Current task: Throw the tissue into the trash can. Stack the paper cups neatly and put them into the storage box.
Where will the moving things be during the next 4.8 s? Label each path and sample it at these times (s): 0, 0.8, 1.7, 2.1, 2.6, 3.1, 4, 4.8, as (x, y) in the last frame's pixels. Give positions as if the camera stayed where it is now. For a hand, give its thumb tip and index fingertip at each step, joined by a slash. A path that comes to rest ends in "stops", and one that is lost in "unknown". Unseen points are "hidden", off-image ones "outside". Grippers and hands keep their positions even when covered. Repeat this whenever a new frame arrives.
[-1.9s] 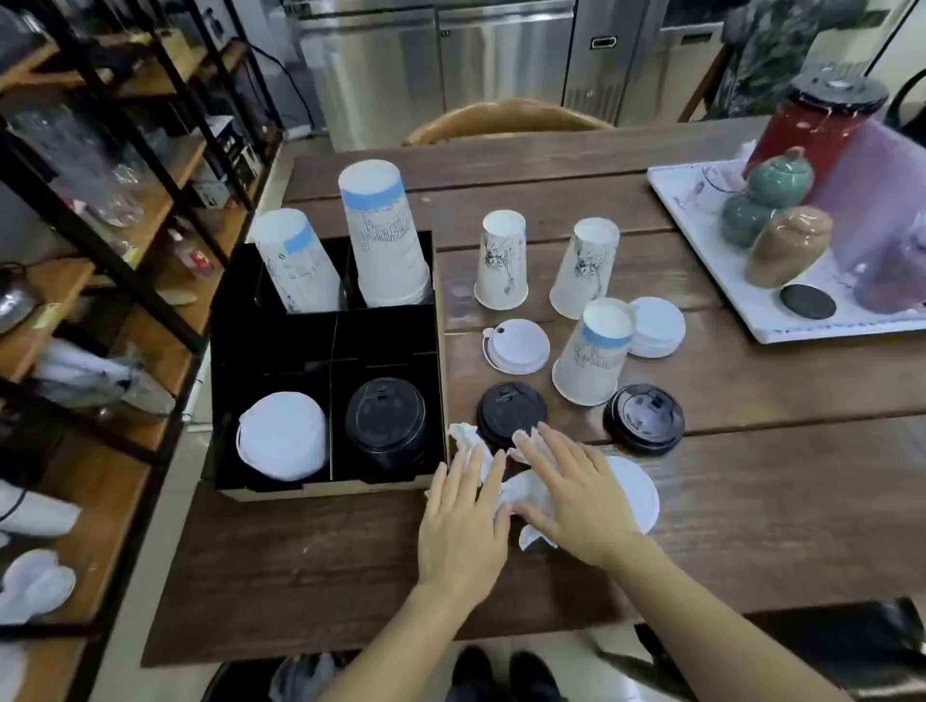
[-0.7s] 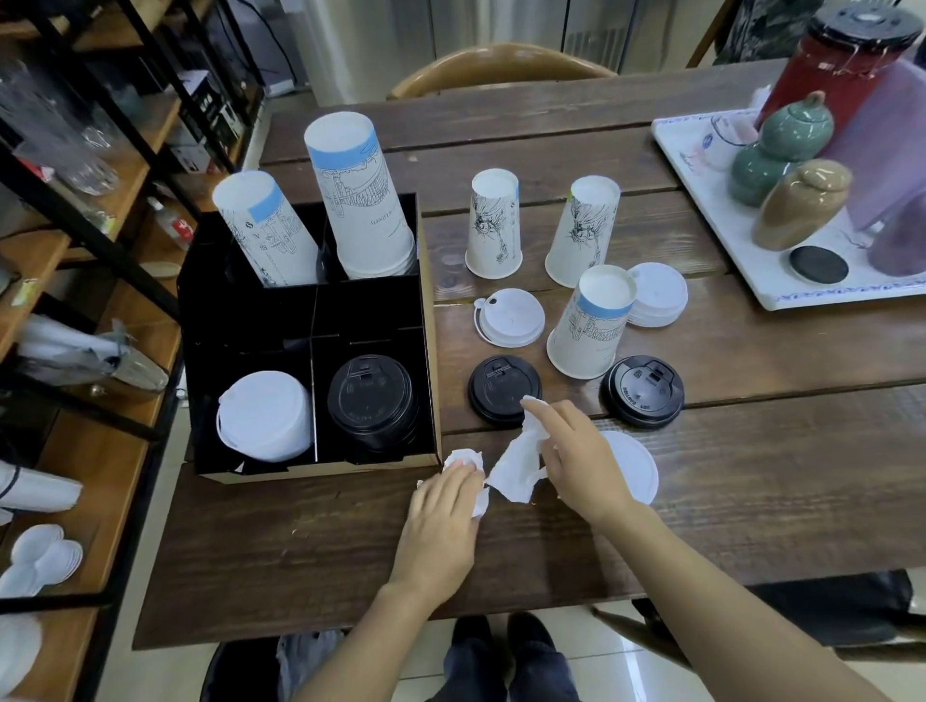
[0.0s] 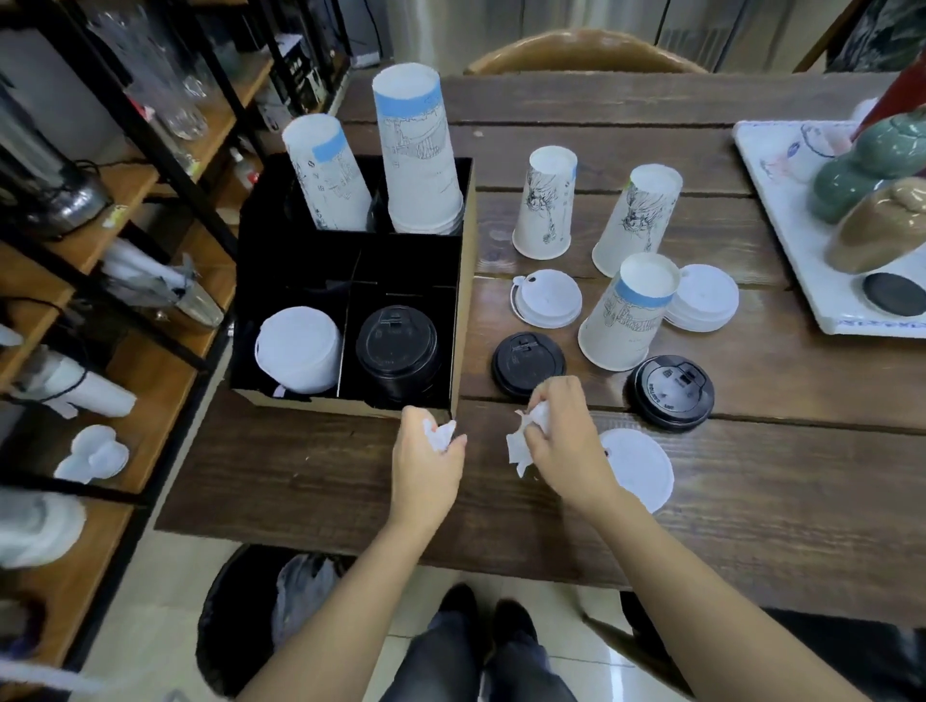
crumpled white tissue: (440, 433) hidden (204, 650) (204, 669) (205, 696) (205, 696) hidden hidden
crumpled white tissue: (525, 439) (151, 600) (273, 607) (313, 626) (255, 660) (255, 660) hidden hidden
left hand: (455, 431)/(437, 431) (77, 593)/(116, 636) (238, 649)/(241, 644) (304, 637)/(301, 637) (244, 648)/(223, 635) outside (297, 280)/(277, 220) (645, 280)/(631, 242)
right hand: (531, 420)/(528, 404) (152, 572)/(195, 587) (281, 604)/(282, 597) (304, 633)/(310, 608) (249, 643)/(239, 593) outside (320, 282)/(371, 162) (621, 286)/(652, 228)

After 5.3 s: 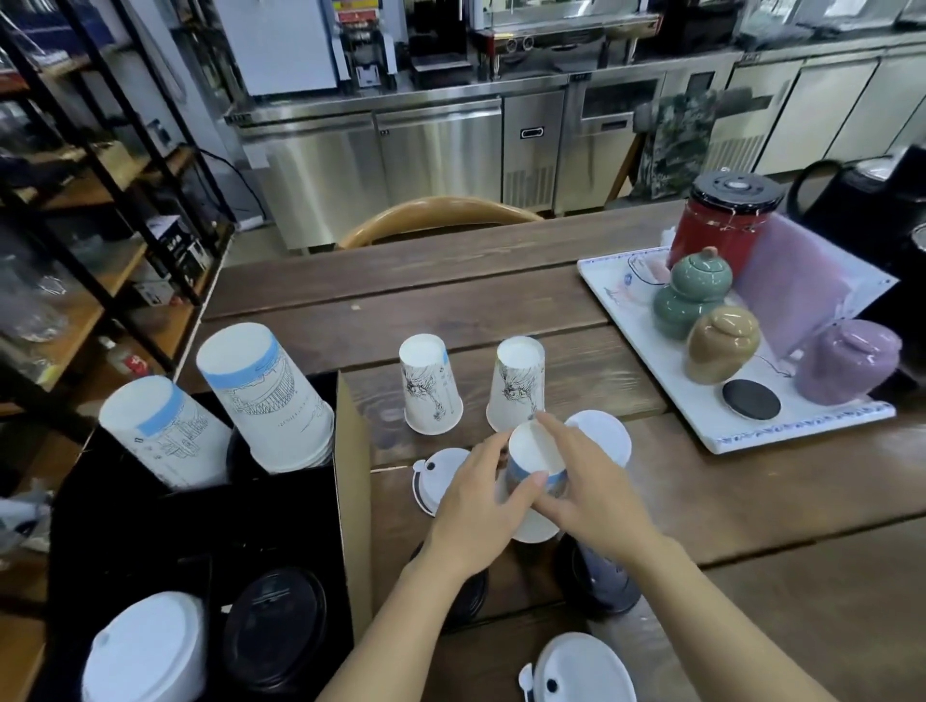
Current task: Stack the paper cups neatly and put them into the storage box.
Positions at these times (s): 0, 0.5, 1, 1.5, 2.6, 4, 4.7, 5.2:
white printed paper cup with blue band: (534, 475) (538, 303) (516, 382) (518, 386) (429, 306) (452, 304) (244, 233) (258, 346)
white printed paper cup with blue band: (430, 384) (430, 384) (430, 384) (430, 384) (430, 384) (432, 366) (214, 358) hidden
left hand: (546, 471)/(534, 429) (530, 298)/(520, 258) (521, 360)/(515, 351) (499, 347)/(499, 350) (382, 282)/(399, 301) (423, 303)/(422, 295) (132, 239)/(175, 235) (229, 366)/(228, 349)
right hand: (519, 481)/(534, 404) (516, 301)/(552, 235) (502, 381)/(516, 352) (499, 408)/(532, 351) (425, 340)/(434, 277) (440, 324)/(467, 268) (206, 288)/(255, 167) (259, 401)/(258, 321)

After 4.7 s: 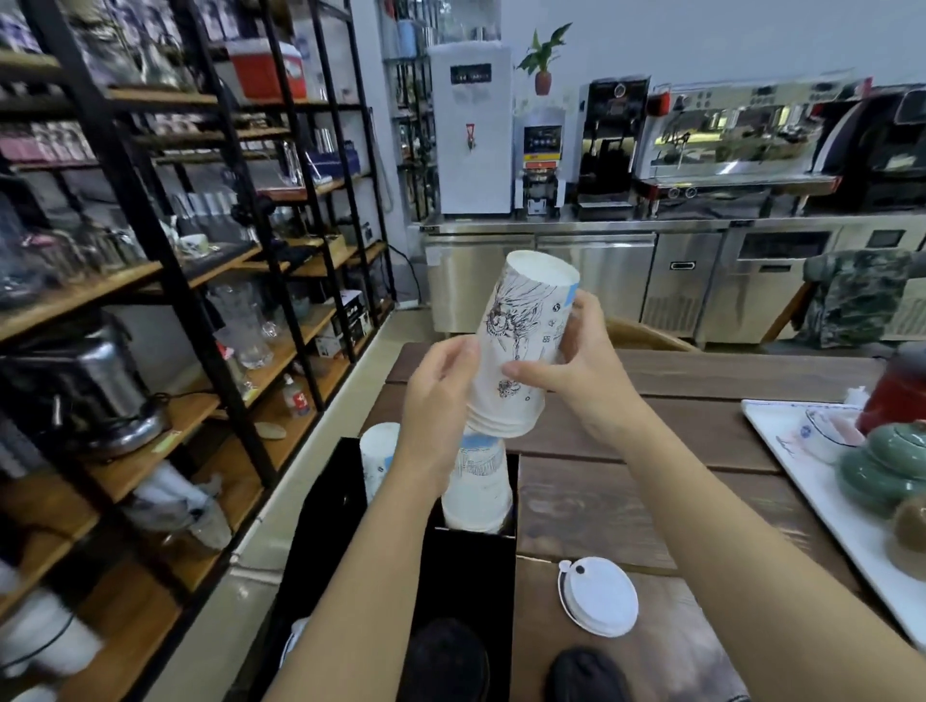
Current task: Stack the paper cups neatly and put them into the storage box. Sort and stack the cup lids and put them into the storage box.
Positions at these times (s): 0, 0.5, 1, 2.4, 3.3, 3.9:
white printed paper cup with blue band: (521, 340) (475, 418) (475, 434) stops
black plastic cup lid: (586, 679) (586, 679) (586, 679) (642, 679) outside outside
left hand: (477, 338)/(486, 337) (475, 431)/(462, 416) (482, 472)/(450, 442) (628, 683)/(610, 637) outside/(744, 693) outside/(731, 693)
right hand: (502, 376)/(541, 299) (476, 464)/(483, 399) (475, 488)/(497, 404) (673, 688)/(687, 669) outside outside

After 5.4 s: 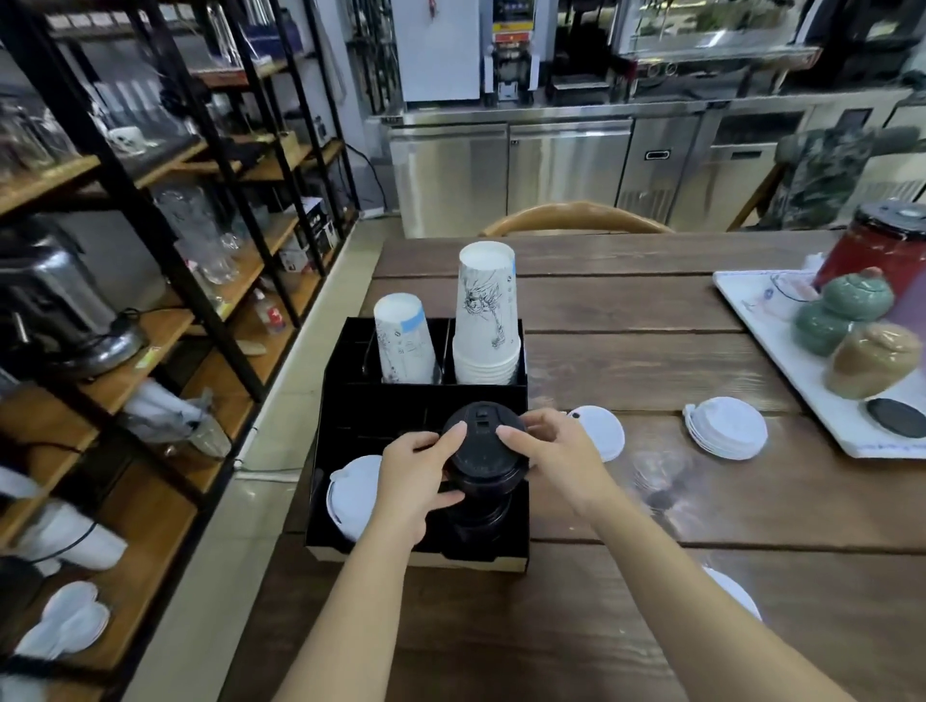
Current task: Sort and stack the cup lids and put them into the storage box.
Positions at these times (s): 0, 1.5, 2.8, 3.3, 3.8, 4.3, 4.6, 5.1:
black plastic cup lid: (485, 444) (470, 482) stops
white plastic cup lid: (734, 592) (708, 611) (617, 438) (598, 417) (594, 416) (600, 420) (623, 409) (703, 385)
left hand: (464, 424)/(457, 437) (692, 605)/(622, 542) (589, 448)/(584, 440) (575, 434)/(569, 428) (572, 432)/(566, 432) (578, 432)/(567, 432) (602, 414)/(588, 410) (677, 384)/(656, 379)
right hand: (498, 427)/(507, 430) (691, 594)/(744, 575) (628, 439)/(617, 426) (605, 418)/(598, 415) (592, 412)/(583, 413) (589, 423)/(600, 412) (610, 420)/(609, 397) (690, 385)/(686, 379)

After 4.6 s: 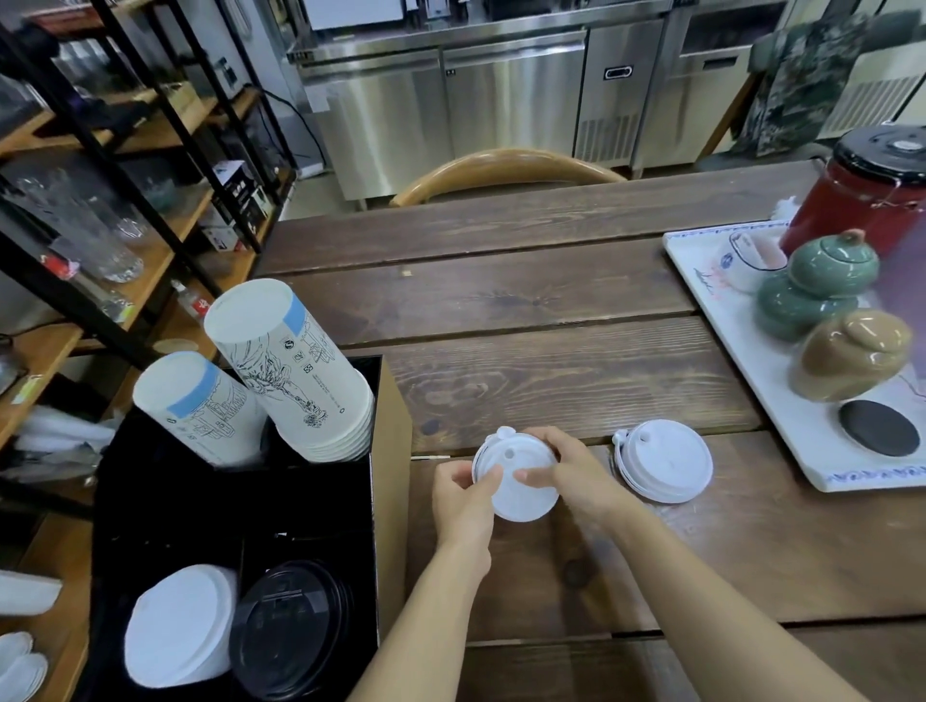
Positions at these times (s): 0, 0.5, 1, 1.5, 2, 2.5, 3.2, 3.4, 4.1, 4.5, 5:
white plastic cup lid: (517, 475) (615, 446) (681, 450) (677, 465) (649, 453) (451, 621) outside outside (47, 682) (75, 659) (95, 650)
white plastic cup lid: (664, 460) (664, 460) (664, 460) (663, 493) (616, 477) hidden hidden hidden hidden hidden hidden
left hand: (503, 467)/(484, 463) (591, 428)/(566, 419) (661, 460)/(650, 450) (667, 473)/(653, 463) (580, 407)/(590, 403) (429, 496)/(465, 458) (175, 668)/(212, 585) (82, 668)/(115, 618) (104, 634)/(103, 658) (114, 622)/(62, 696) (122, 625)/(128, 642)
right hand: (512, 473)/(513, 440) (606, 431)/(607, 414) (667, 423)/(663, 428) (660, 454)/(659, 446) (638, 413)/(628, 388) (458, 503)/(450, 476) (217, 632)/(219, 600) (131, 643)/(160, 609) (135, 584)/(134, 581) (165, 566)/(172, 571) (168, 566)/(189, 558)

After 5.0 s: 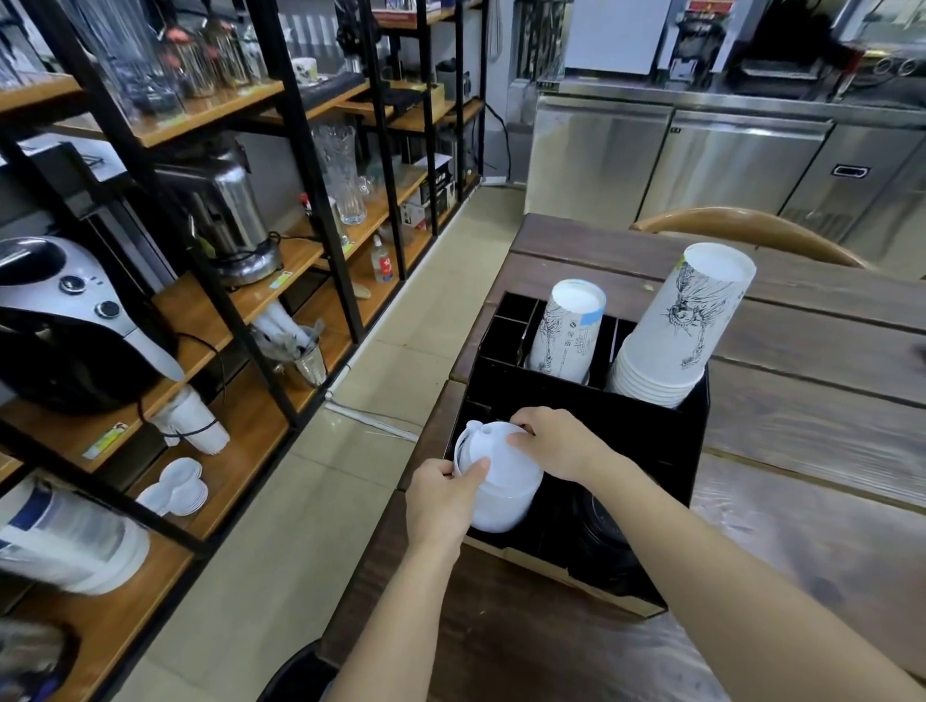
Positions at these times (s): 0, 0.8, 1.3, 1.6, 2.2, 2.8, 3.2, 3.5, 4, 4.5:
tall stack of paper cups: (651, 381) (651, 381) (669, 375) (677, 377) (661, 383) stops
left hand: (482, 456)/(469, 472) (653, 347)/(632, 308) (751, 298)/(681, 256) (753, 316)/(689, 267) (564, 282)/(550, 272) (558, 273)/(593, 293) (569, 284)/(580, 310) (577, 291)/(575, 307) (597, 418)/(599, 408) (605, 479)/(592, 456)
right hand: (513, 430)/(513, 433) (701, 355)/(740, 335) (654, 385)/(728, 305) (653, 374)/(721, 295) (602, 382)/(605, 334) (541, 388)/(578, 322) (544, 371)/(571, 320) (555, 361)/(581, 315) (633, 413)/(634, 393) (655, 498)/(649, 473)

